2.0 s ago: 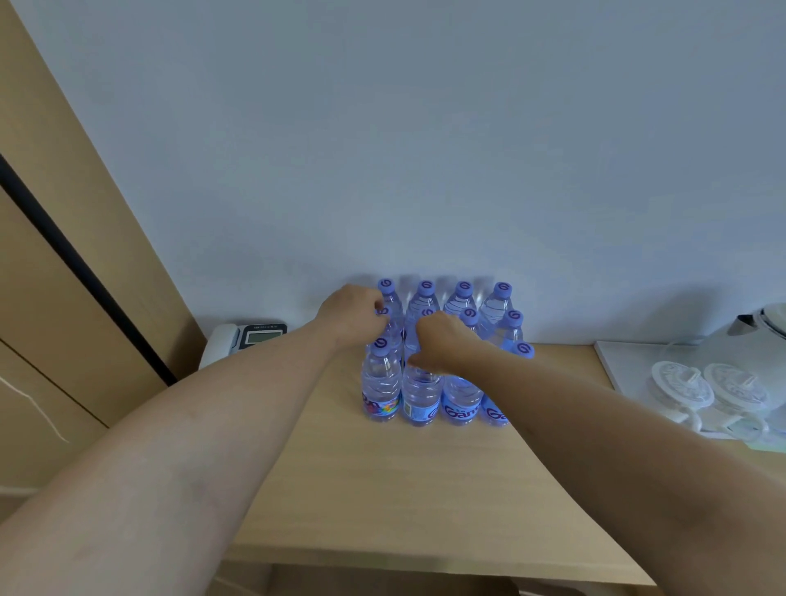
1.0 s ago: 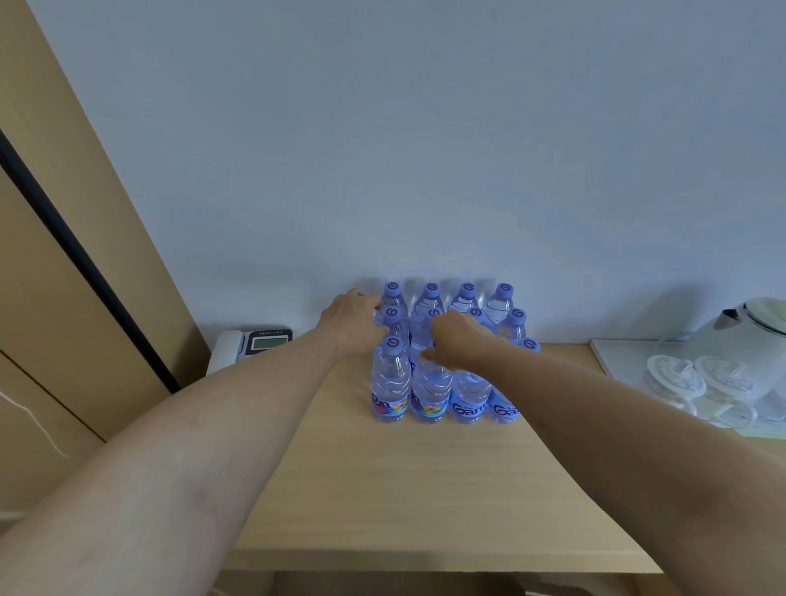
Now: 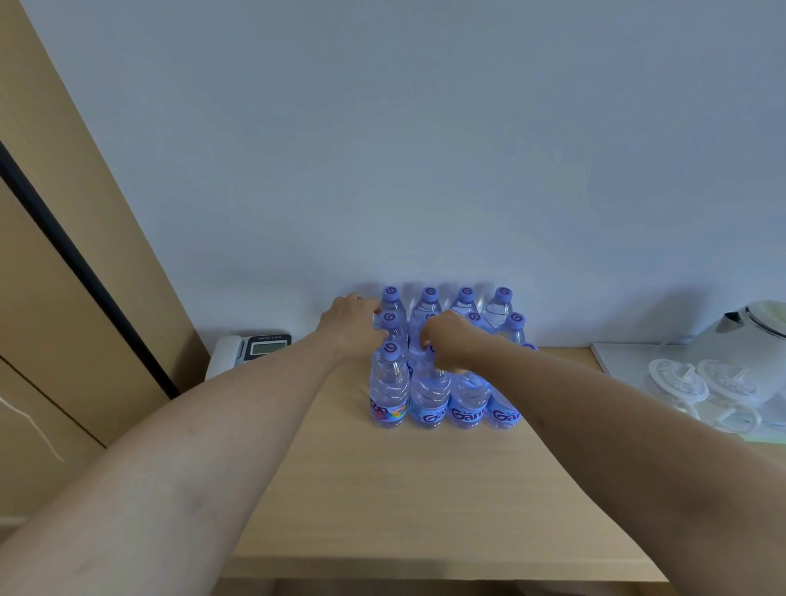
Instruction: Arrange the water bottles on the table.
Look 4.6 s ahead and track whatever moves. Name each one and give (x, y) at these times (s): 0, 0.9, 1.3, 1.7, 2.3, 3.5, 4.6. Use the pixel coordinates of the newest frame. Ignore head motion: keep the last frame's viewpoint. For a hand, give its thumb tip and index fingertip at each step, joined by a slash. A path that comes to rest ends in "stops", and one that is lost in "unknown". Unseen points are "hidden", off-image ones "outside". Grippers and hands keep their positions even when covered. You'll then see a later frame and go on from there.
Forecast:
water bottle with blue cap: (393, 334) (393, 334) (393, 334) (393, 334) hidden (376, 348) (383, 350)
left hand: (381, 332)/(378, 310) (371, 334)/(366, 310) (352, 335)/(355, 311) (347, 335)/(350, 312) (343, 329)/(347, 307) (333, 314)/(340, 296) (336, 312)/(346, 294)
right hand: (441, 355)/(434, 347) (411, 369)/(430, 347) (384, 360)/(401, 352) (380, 360)/(399, 348) (380, 367)/(400, 352) (387, 324)/(384, 313) (397, 319)/(385, 312)

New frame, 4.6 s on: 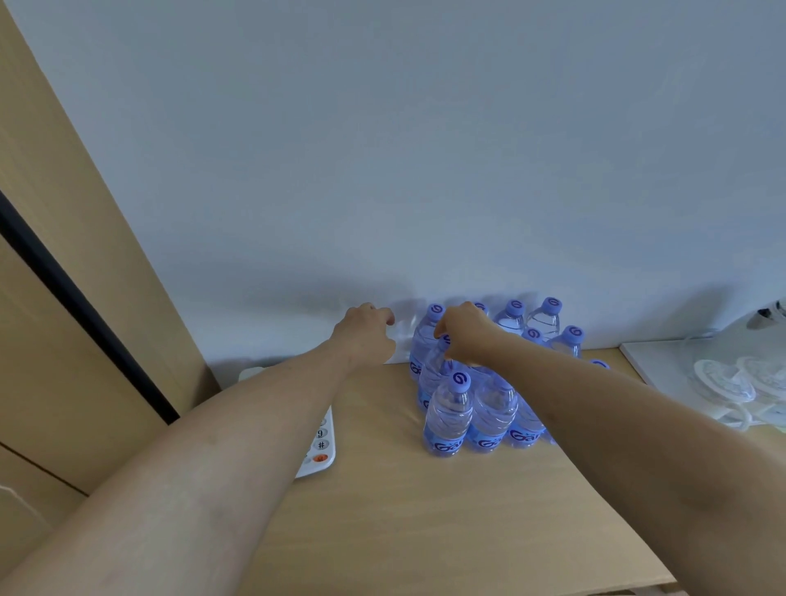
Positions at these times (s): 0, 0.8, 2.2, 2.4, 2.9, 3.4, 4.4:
water bottle with blue cap: (531, 338) hidden hidden hidden (529, 356) stops
left hand: (386, 338)/(390, 316) (428, 323)/(425, 302) (429, 328)/(433, 306) (432, 324)/(436, 306) (460, 314)/(462, 292) (469, 318)/(468, 295) (473, 321)/(474, 299)
right hand: (456, 343)/(438, 335) (475, 347)/(498, 331) (490, 347)/(509, 338) (490, 349)/(508, 340) (526, 323)/(545, 328) (539, 352)/(559, 336) (513, 347)/(545, 333)

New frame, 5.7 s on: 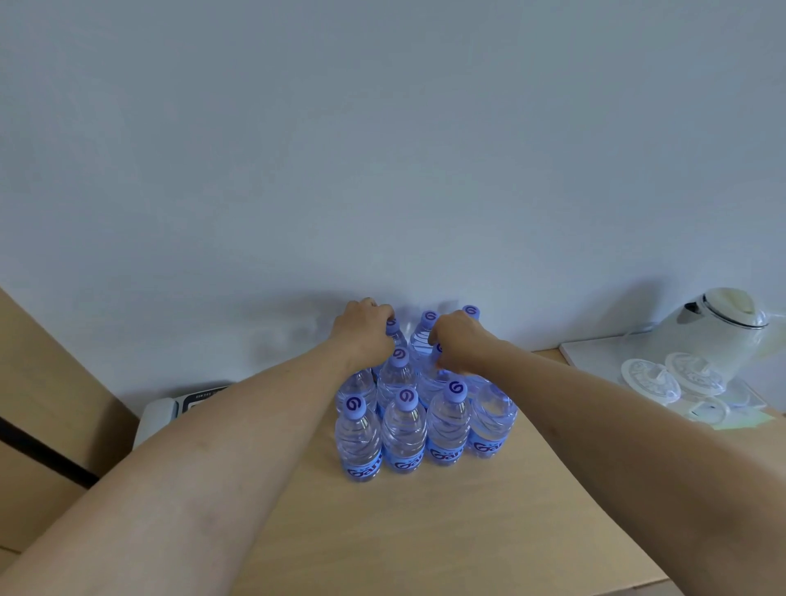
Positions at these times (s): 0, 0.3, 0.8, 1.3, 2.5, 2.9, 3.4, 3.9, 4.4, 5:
left hand: (382, 336)/(388, 317) (381, 338)/(388, 317) (381, 341)/(389, 317) (385, 336)/(391, 317) (424, 333)/(424, 312) (422, 328)/(422, 309) stops
right hand: (442, 357)/(448, 355) (442, 354)/(451, 348) (438, 358)/(454, 349) (433, 361)/(454, 351) (487, 350)/(497, 338) (485, 355)/(493, 347) (482, 354)/(489, 346) (487, 357)/(496, 342) (489, 343)/(469, 343) (492, 345)/(468, 346)

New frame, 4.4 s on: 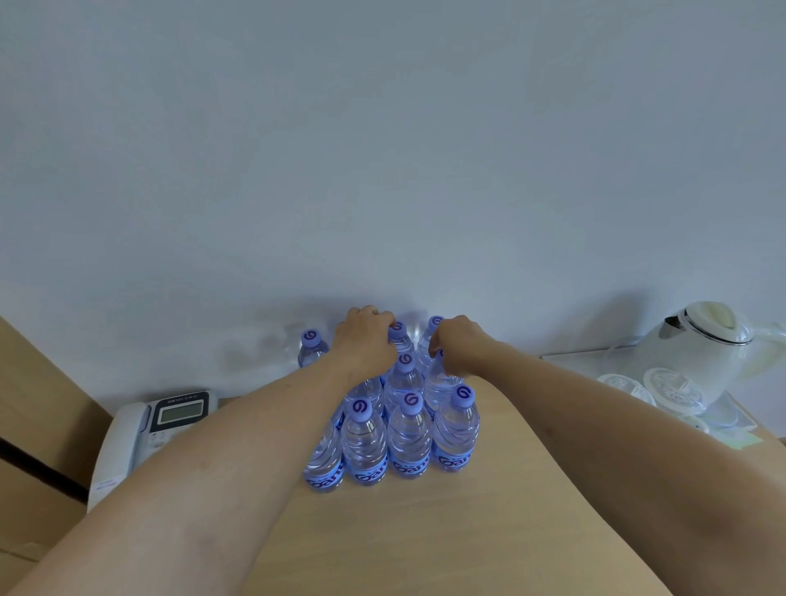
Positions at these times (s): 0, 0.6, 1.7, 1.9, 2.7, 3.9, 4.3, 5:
left hand: (385, 340)/(390, 320) (382, 337)/(388, 315) (386, 321)/(392, 305) (383, 320)/(389, 305) (380, 323)/(384, 307) (332, 325)/(338, 310) (335, 324)/(342, 308) (329, 322)/(336, 307)
right hand: (452, 354)/(433, 353) (455, 357)/(432, 357) (441, 328)/(435, 321) (425, 328)/(441, 320) (432, 327)/(440, 324) (381, 328)/(397, 323) (384, 334)/(396, 322) (384, 327)/(391, 324)

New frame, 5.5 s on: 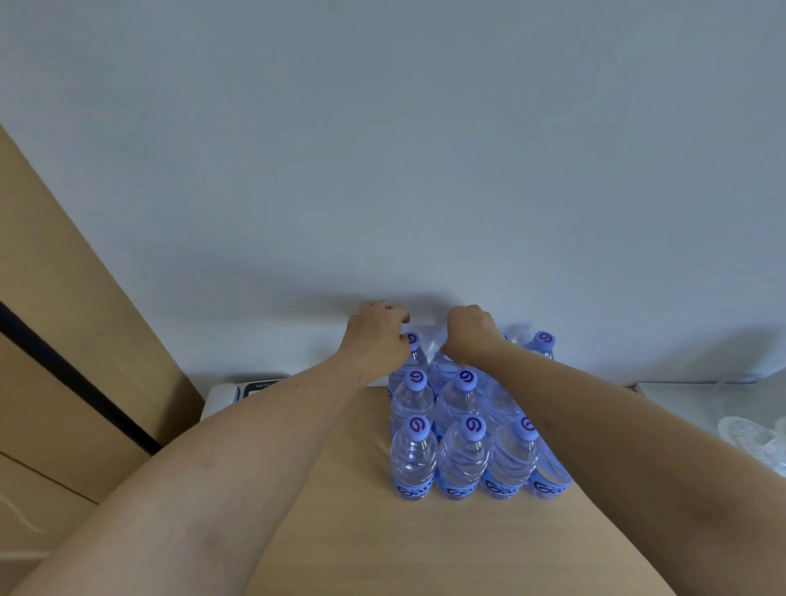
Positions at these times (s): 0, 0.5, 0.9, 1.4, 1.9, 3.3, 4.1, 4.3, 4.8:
water bottle with blue cap: (413, 356) (413, 356) (413, 356) (413, 356) (413, 356) (403, 364) (395, 367) stops
left hand: (398, 333)/(404, 316) (404, 333)/(409, 315) (404, 333)/(408, 315) (404, 332)/(408, 315) (405, 332)/(409, 315) (377, 333)/(384, 315) (360, 334)/(368, 316) stops
right hand: (452, 347)/(459, 340) (454, 346)/(461, 341) (456, 347)/(463, 339) (450, 347)/(459, 340) (464, 342)/(460, 339) (395, 339)/(418, 341) (416, 342)/(415, 339) (411, 342)/(415, 338) (403, 344)/(416, 340)

